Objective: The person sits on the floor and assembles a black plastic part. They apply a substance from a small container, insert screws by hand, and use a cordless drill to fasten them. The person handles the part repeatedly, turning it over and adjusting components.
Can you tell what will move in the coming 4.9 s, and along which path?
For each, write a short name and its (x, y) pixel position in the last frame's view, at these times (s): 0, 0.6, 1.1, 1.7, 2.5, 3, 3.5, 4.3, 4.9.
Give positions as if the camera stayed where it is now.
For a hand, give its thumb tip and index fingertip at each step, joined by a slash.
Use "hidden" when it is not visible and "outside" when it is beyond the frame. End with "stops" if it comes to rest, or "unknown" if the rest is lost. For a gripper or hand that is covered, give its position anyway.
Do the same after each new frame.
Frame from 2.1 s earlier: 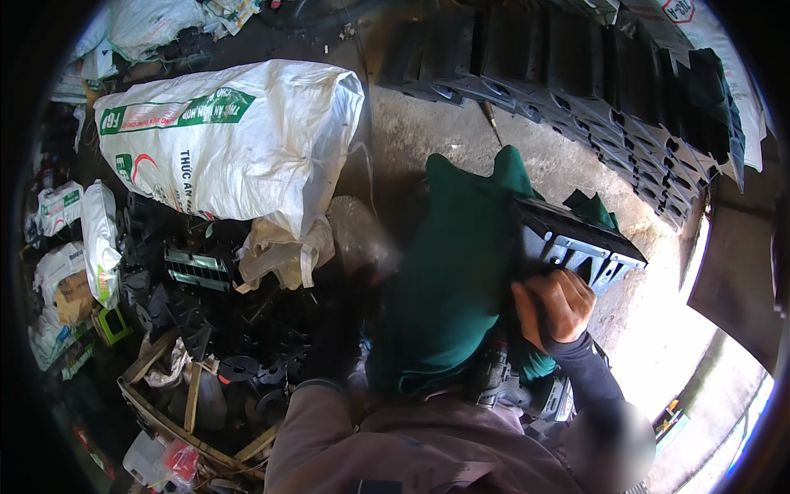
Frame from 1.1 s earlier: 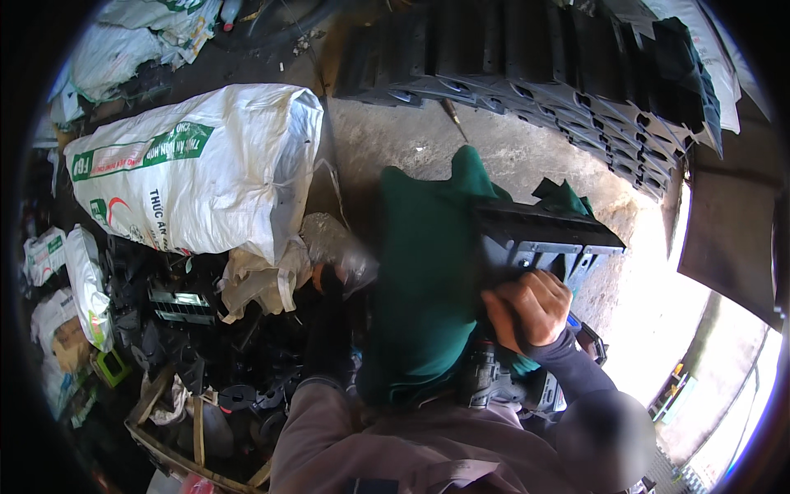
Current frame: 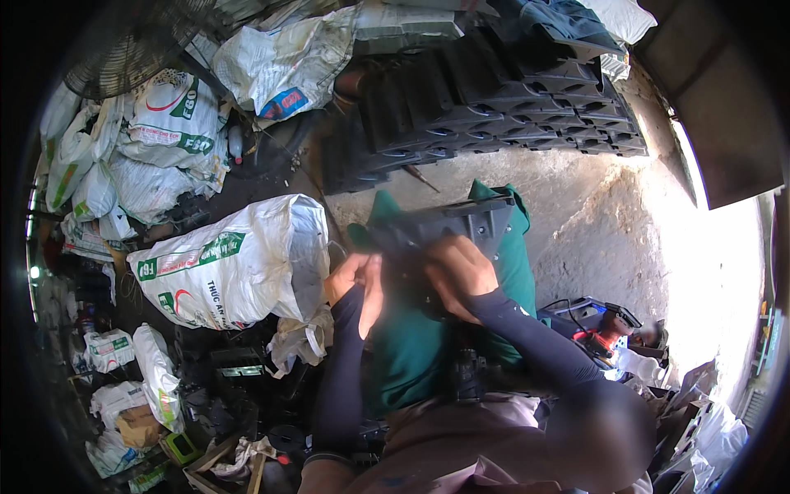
black plastic horn-shaped part: (438, 237) (438, 238) (436, 237) (430, 248) (444, 264) (428, 259) (417, 258) (418, 257) (424, 248)
cordless drill: (475, 377) (475, 377) (475, 377) (475, 377) (498, 375) (554, 348) (518, 304) (530, 291) (555, 265)
left hand: (373, 258)/(371, 264) (379, 253)/(375, 258) (372, 253)/(369, 253) (388, 235)/(369, 223) (403, 247)/(378, 237) (412, 279)/(379, 251) (412, 282)/(376, 266) (414, 285)/(376, 264) (445, 281)/(416, 273)
right hand: (436, 269)/(436, 255) (435, 270)/(436, 258) (440, 279)/(441, 263) (566, 295)/(571, 284) (498, 392)/(493, 350) (612, 341)/(609, 365) (496, 333)/(483, 315) (523, 319)/(513, 291) (548, 302)/(532, 270)

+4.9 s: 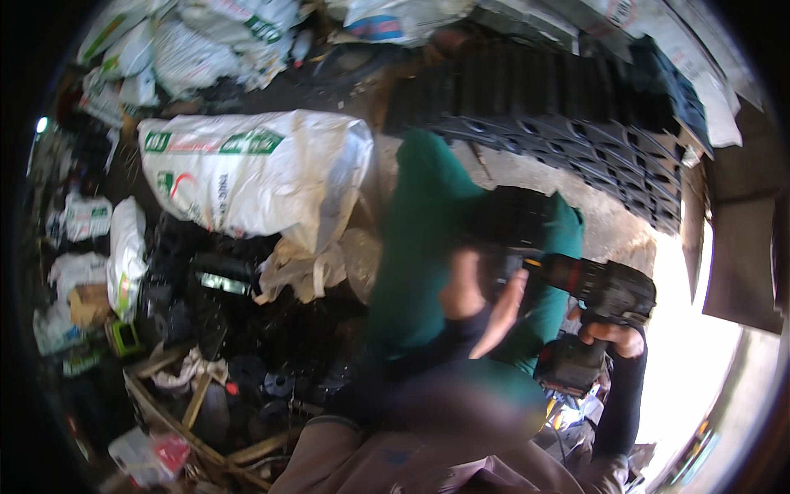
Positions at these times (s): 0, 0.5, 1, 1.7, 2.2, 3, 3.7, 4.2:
black plastic horn-shaped part: (506, 235) (525, 255) stops
cordless drill: (605, 303) (605, 314) (611, 329) (610, 330) (608, 323) (601, 321) (601, 312) (603, 313)
left hand: (516, 275)/(492, 256) (406, 255)/(411, 247) (368, 271)/(369, 273) (358, 279)/(359, 277) (353, 282)/(352, 273) (359, 245)/(368, 236) (380, 246)/(392, 273) (363, 269)/(370, 278)
right hand: (589, 332)/(581, 298) (608, 330)/(590, 304) (607, 334)/(593, 312) (606, 332)/(593, 309) (605, 334)/(592, 308) (599, 341)/(584, 313) (596, 333)/(582, 305) (602, 330)/(590, 303)

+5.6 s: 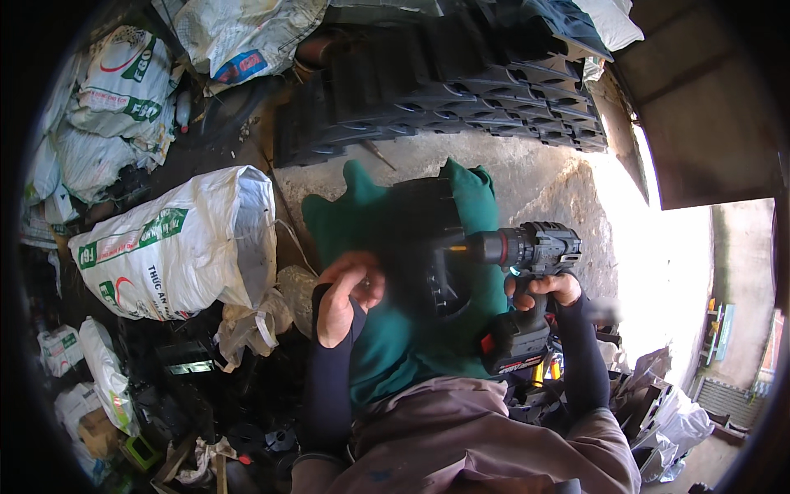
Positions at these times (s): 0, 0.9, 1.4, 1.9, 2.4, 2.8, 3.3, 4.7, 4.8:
black plastic horn-shaped part: (423, 247) (423, 247) (423, 247) (419, 241) (463, 225) (463, 226) (474, 220) (418, 240) (417, 242)
cordless drill: (533, 262) (534, 260) (533, 261) (533, 258) (540, 257) (540, 257) (530, 305) (546, 264) (538, 262)
left hand: (359, 271)/(373, 265) (374, 268)/(379, 274) (377, 267)/(385, 267) (388, 248)/(389, 250) (444, 251)/(444, 241) (454, 262)/(453, 248) (498, 270)/(461, 182) (438, 278)/(419, 268) (437, 276)/(425, 270)
right hand: (534, 286)/(511, 265) (535, 285)/(512, 260) (533, 286)/(510, 262) (533, 282)/(511, 264) (548, 274)/(519, 280) (549, 274)/(521, 281) (546, 263)/(518, 271) (534, 301)/(520, 273) (524, 301)/(511, 278)

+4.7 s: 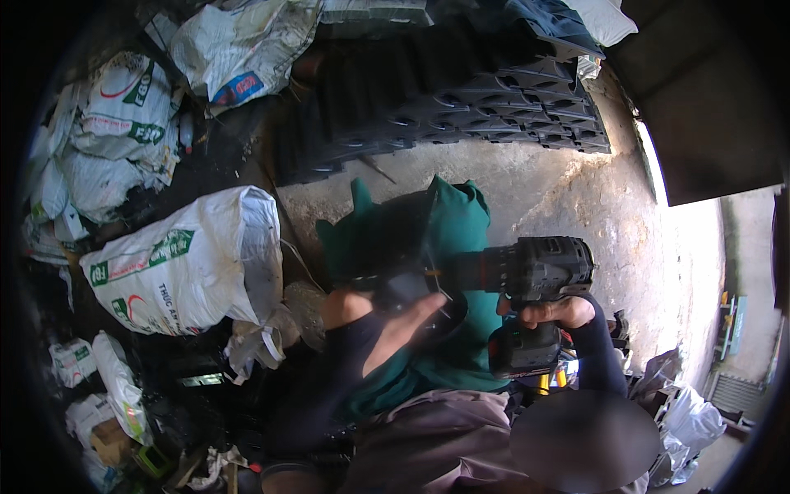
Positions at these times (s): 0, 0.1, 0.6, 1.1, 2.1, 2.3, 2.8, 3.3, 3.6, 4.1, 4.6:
black plastic horn-shaped part: (401, 262) (397, 265) (396, 257) (392, 267) (372, 267) (378, 267) (437, 274) (451, 283) (450, 287) (449, 267) (448, 259)
cordless drill: (537, 278) (529, 275) (525, 275) (526, 240) (514, 224) (514, 223) (536, 246) (520, 248) (524, 245) (518, 240) (511, 235)
left hand: (424, 297)/(407, 287) (420, 296)/(412, 290) (416, 296)/(397, 285) (359, 296)/(360, 286) (351, 255)/(356, 242) (355, 250)/(359, 238) (374, 262)/(384, 255) (395, 275)/(401, 270) (417, 289)/(418, 276) (419, 261)/(417, 244) (424, 252)/(393, 218)
right hand: (525, 316)/(511, 287) (515, 315)/(503, 292) (512, 319)/(494, 298) (522, 264)/(508, 253) (506, 252)/(497, 247) (508, 246)/(496, 248) (537, 274)/(511, 255) (532, 265)/(505, 277) (535, 264)/(509, 278) (530, 254)/(505, 267) (522, 250)/(500, 265)

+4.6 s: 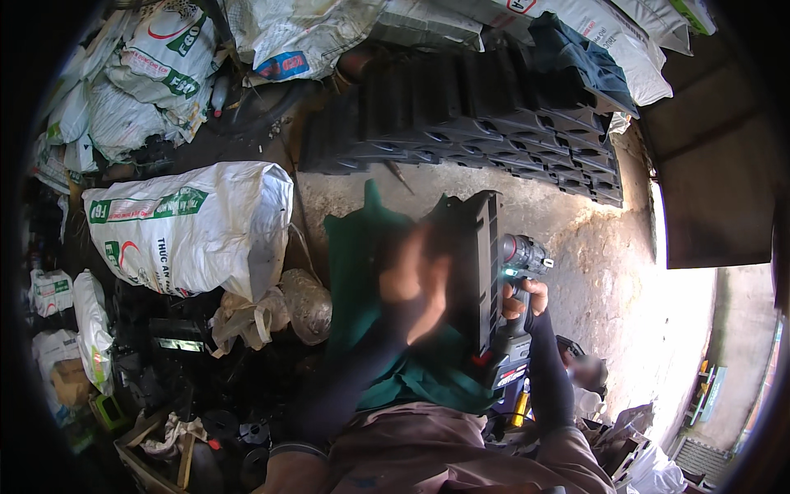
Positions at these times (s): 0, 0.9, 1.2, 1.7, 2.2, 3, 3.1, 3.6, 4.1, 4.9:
black plastic horn-shaped part: (469, 274) (387, 299) (354, 302) (344, 295) (339, 290) (326, 293) (305, 299) (317, 289) (322, 288) (312, 300)
cordless drill: (522, 266) (494, 285) (471, 294) (461, 285) (470, 282) (462, 289) (447, 296) (437, 303) (439, 311) (468, 294)
left hand: (447, 263)/(425, 224) (361, 276)/(355, 260) (317, 256)/(312, 247) (296, 249)/(298, 237) (283, 241)/(280, 242) (257, 218)/(276, 230) (243, 203)/(265, 229) (271, 217)/(281, 232) (285, 221)/(298, 228) (282, 200)/(311, 227)
right hand: (530, 282)/(506, 291) (491, 310)/(464, 292) (458, 324)/(449, 326) (453, 321)/(440, 320) (468, 311)/(446, 311) (452, 323)/(438, 293) (437, 330)/(426, 299) (429, 340)/(424, 308) (433, 352)/(423, 320) (443, 325)/(435, 302)

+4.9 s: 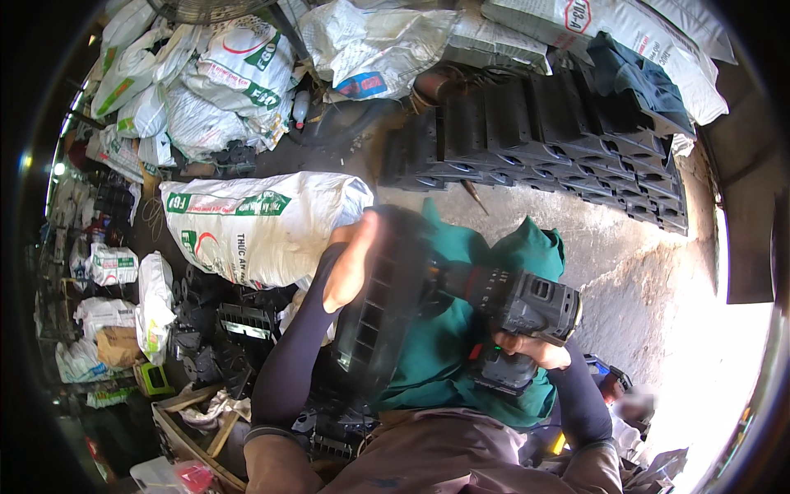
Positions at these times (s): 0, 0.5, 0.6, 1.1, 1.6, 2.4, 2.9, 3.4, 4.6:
black plastic horn-shaped part: (383, 300) (426, 308) (442, 305) (474, 279) (481, 269) stops
cordless drill: (525, 311) (582, 317) (597, 319) (601, 361) (593, 346) (575, 337) stops
left hand: (365, 212)/(388, 238) (397, 283)/(417, 282) (413, 262)/(427, 260) (470, 225)/(489, 236) (366, 274)/(375, 272) (433, 293)/(451, 294) (447, 304)/(456, 302) (454, 308)/(455, 306) (463, 319)/(457, 320)
right hand: (499, 338)/(494, 316) (574, 338)/(568, 311) (584, 337)/(579, 319) (585, 371)/(584, 370) (576, 374)/(574, 342) (568, 360)/(556, 344) (568, 359)/(554, 349) (562, 359)/(550, 342) (563, 365)/(551, 345)

